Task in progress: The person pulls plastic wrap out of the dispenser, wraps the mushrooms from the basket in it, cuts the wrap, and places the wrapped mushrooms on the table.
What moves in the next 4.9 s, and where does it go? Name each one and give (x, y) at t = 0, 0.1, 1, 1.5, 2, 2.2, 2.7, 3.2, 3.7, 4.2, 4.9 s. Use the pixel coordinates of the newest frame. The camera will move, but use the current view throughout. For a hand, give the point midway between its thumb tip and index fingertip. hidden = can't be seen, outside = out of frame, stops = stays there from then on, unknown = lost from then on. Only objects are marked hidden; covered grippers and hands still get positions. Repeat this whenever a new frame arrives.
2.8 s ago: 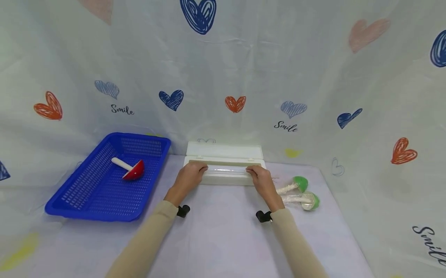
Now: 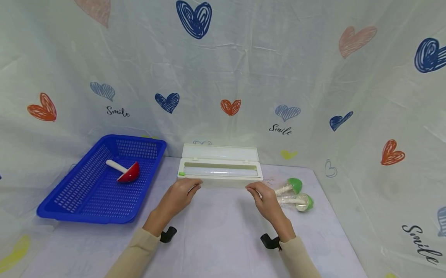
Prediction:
clear plastic wrap sheet: (224, 183) (224, 183) (225, 182) (226, 182) (227, 179) (227, 179) (224, 193) (224, 192) (223, 202) (221, 208) (219, 213)
left hand: (198, 188) (198, 188) (198, 188) (198, 188) (198, 185) (199, 185) (195, 210) (195, 206) (197, 227) (195, 242) (183, 225)
right hand: (246, 191) (246, 191) (250, 188) (253, 188) (256, 184) (256, 185) (254, 206) (255, 206) (251, 223) (244, 234) (251, 234)

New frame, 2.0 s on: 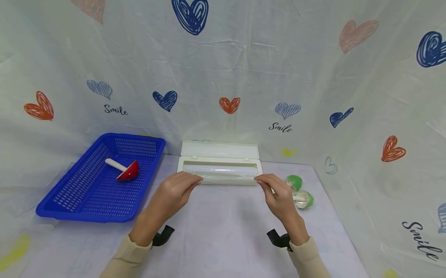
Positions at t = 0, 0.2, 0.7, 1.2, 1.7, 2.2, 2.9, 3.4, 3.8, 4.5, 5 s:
clear plastic wrap sheet: (226, 178) (226, 178) (222, 191) (223, 190) (222, 201) (220, 206) (219, 211) stops
left hand: (197, 183) (197, 183) (194, 208) (193, 205) (196, 225) (195, 240) (182, 223) (151, 179) (135, 163) (120, 163) unknown
right hand: (254, 182) (255, 184) (253, 205) (254, 204) (250, 221) (243, 232) (251, 231) stops

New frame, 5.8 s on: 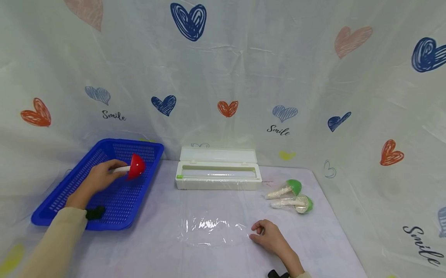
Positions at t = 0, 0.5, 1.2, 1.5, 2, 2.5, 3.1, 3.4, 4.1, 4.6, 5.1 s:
red-capped toy mushroom: (131, 168) (142, 160) (190, 187) (209, 199) (228, 213) (228, 212) (228, 214) (226, 213) (225, 210) stops
clear plastic wrap sheet: (216, 216) (216, 216) (216, 216) (216, 216) (216, 216) (222, 215) (220, 208) (218, 207) (216, 212) (212, 213) (216, 208)
left hand: (121, 170) (132, 163) (183, 190) (200, 202) (220, 215) (218, 215) (218, 217) (218, 218) (199, 227) (186, 242) (203, 209)
right hand: (250, 237) (250, 238) (250, 238) (250, 238) (252, 237) (256, 243) (249, 214) (236, 205) (229, 207) (227, 209) (223, 212)

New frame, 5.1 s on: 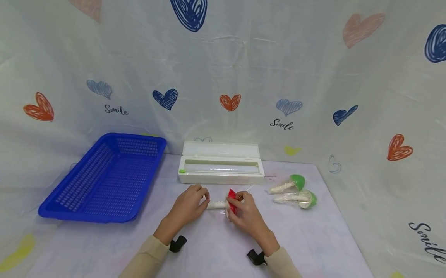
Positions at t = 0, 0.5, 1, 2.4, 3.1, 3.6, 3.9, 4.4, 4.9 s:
red-capped toy mushroom: (227, 204) (229, 202) (228, 199) (225, 182) (231, 180) (229, 176) stops
clear plastic wrap sheet: (218, 203) (221, 202) (221, 198) (218, 185) (222, 182) (221, 178) stops
left hand: (205, 204) (212, 195) (213, 206) (212, 189) (212, 186) (211, 180) stops
right hand: (226, 207) (227, 206) (237, 203) (231, 186) (232, 183) (230, 178) (231, 179) (233, 177) (234, 176)

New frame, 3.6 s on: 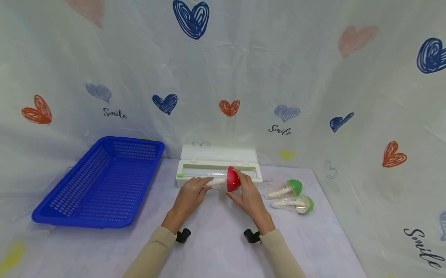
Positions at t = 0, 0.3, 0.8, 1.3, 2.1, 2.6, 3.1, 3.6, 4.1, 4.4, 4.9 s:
red-capped toy mushroom: (227, 181) (228, 179) (229, 178) (231, 179) (233, 180) (234, 183) (233, 187) (236, 188) (235, 192) (234, 196) (236, 200)
clear plastic wrap sheet: (220, 182) (220, 181) (221, 181) (222, 180) (223, 180) (223, 181) (223, 185) (225, 185) (224, 188) (224, 192) (225, 196)
left hand: (209, 184) (210, 184) (211, 183) (212, 183) (211, 183) (211, 185) (211, 191) (213, 192) (212, 198) (212, 201) (212, 207)
right hand: (228, 182) (229, 183) (232, 182) (232, 181) (232, 181) (233, 182) (233, 188) (234, 189) (235, 192) (236, 195) (238, 200)

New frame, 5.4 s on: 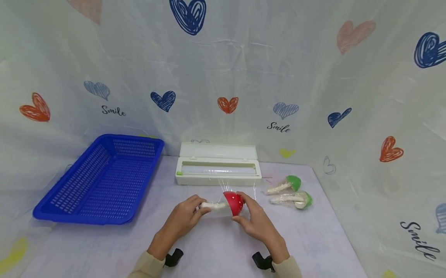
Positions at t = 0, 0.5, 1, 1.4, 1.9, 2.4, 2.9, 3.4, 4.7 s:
red-capped toy mushroom: (227, 205) (220, 194) (216, 191) (212, 194) (209, 191) stops
clear plastic wrap sheet: (220, 202) (215, 195) (212, 193) (209, 195) (203, 195) stops
green slide cutter: (179, 173) (179, 173) (179, 173) (179, 173) (179, 173) (179, 170) (179, 173) (188, 173) (195, 173)
left hand: (206, 210) (203, 200) (196, 195) (178, 179) (182, 173) (180, 173) (181, 174) (181, 176) (182, 177)
right hand: (233, 208) (226, 196) (222, 194) (218, 191) (193, 175) (177, 171) (175, 173) (183, 173) (193, 176)

